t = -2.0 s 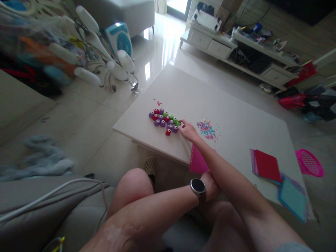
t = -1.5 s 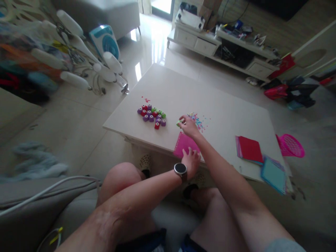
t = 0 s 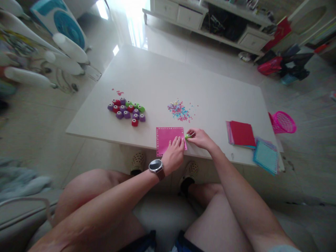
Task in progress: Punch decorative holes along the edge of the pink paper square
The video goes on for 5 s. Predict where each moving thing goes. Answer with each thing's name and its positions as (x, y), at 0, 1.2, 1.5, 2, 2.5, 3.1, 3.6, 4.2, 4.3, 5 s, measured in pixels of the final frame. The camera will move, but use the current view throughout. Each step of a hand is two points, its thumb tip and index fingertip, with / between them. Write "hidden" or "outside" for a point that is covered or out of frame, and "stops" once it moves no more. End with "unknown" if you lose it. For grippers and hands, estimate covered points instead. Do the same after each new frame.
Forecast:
green craft punch: (187, 137) (185, 137) (186, 138) (185, 138) (185, 137) (185, 137) (190, 136) (194, 136) stops
right hand: (188, 139)/(186, 136) (185, 138)/(186, 138) (185, 138)/(186, 138) (185, 137)/(186, 138) (185, 137)/(186, 137) (186, 138)/(186, 136) (191, 139)/(188, 135) (195, 139)/(189, 135) (195, 138)/(188, 133) (197, 133)/(194, 130)

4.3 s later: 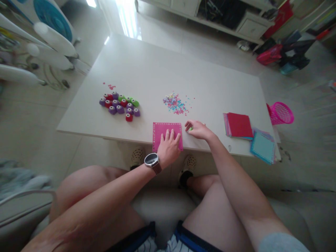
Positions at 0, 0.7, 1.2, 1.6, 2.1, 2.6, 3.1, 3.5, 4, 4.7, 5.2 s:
green craft punch: (191, 129) (192, 130) (192, 130) (192, 129) (191, 129) (213, 130) (214, 130) stops
purple craft punch: (136, 112) (136, 112) (136, 112) (136, 112) (136, 112) (136, 112) (153, 117) (166, 122) (183, 127) (189, 126) (187, 128)
left hand: (178, 147)/(179, 134) (179, 148)/(179, 135) (179, 149)/(179, 135) (179, 148)/(179, 136) (179, 148)/(179, 137) (165, 129)/(161, 117) (146, 122)/(144, 116) (149, 122)/(151, 120) (184, 127)/(180, 123) (163, 131)/(165, 128) (161, 133)/(164, 125)
right hand: (191, 132)/(185, 127) (194, 126)/(191, 123) (192, 122)/(189, 114) (193, 132)/(189, 126) (193, 131)/(188, 126) (214, 132)/(211, 127) (196, 126)/(197, 121) (194, 126)/(193, 123) (182, 130)/(177, 127) (191, 129)/(187, 128) (189, 131)/(186, 130)

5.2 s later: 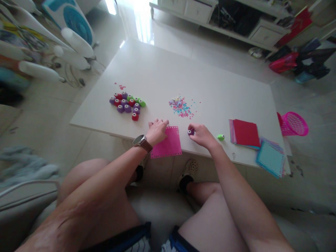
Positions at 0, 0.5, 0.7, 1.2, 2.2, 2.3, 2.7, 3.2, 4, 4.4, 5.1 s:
purple craft punch: (191, 132) (186, 135) (186, 136) (186, 135) (186, 136) (186, 136) (185, 136) (185, 137) (184, 138) stops
left hand: (164, 134)/(168, 127) (165, 131)/(170, 130) (167, 131)/(171, 128) (167, 132)/(171, 128) (167, 131)/(171, 128) (167, 131)/(171, 128) (166, 131)/(171, 128) (167, 132)/(171, 128) (173, 135)/(175, 131) (174, 142)/(173, 139) (174, 142)/(174, 139)
right hand: (192, 135)/(189, 133) (185, 138)/(185, 136) (184, 139)/(185, 136) (184, 139)/(185, 136) (184, 139)/(186, 136) (185, 139)/(186, 136) (185, 139)/(186, 137) (184, 139)/(184, 137) (182, 140)/(182, 138) stops

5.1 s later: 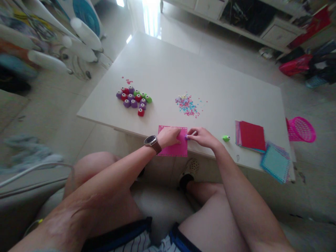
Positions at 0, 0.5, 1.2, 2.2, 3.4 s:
purple craft punch: (187, 137) (187, 138) (187, 137) (195, 135) (218, 137)
left hand: (179, 140)/(178, 137) (188, 134)/(178, 136) (187, 135)/(178, 135) (178, 139)/(179, 135) (179, 138)/(179, 135)
right hand: (186, 137)/(186, 138) (184, 137)/(189, 136) (185, 137)/(190, 137) (196, 137)/(192, 133) (219, 139)/(218, 141)

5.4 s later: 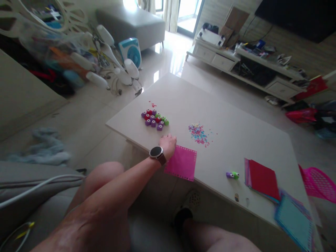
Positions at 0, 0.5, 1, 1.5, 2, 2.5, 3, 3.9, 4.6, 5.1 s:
red craft punch: hidden hidden (185, 144) (202, 155) (207, 158) (204, 160) (202, 159) (197, 163) stops
left hand: (172, 142)/(173, 144) (171, 141)/(174, 144) (182, 146)/(188, 141) (196, 156)/(206, 147) (184, 156)/(191, 151) (184, 153)/(185, 157) (185, 151)/(190, 151) (188, 153)/(191, 152) (188, 162)/(188, 158) (195, 163)/(188, 157)

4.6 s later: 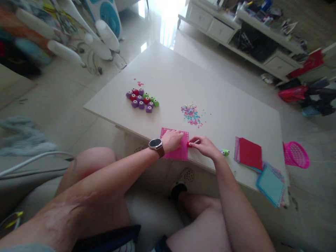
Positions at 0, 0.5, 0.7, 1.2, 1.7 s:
red craft punch: (189, 144) (188, 144) (187, 144) (188, 143) (195, 139)
left hand: (180, 144)/(181, 139) (187, 144)/(181, 139) (189, 140)/(181, 139) (190, 141)/(181, 138) (178, 146)/(180, 139)
right hand: (188, 144)/(188, 145) (186, 143)/(189, 143) (185, 143)/(192, 144) (185, 144)/(191, 144) (193, 142)/(193, 138)

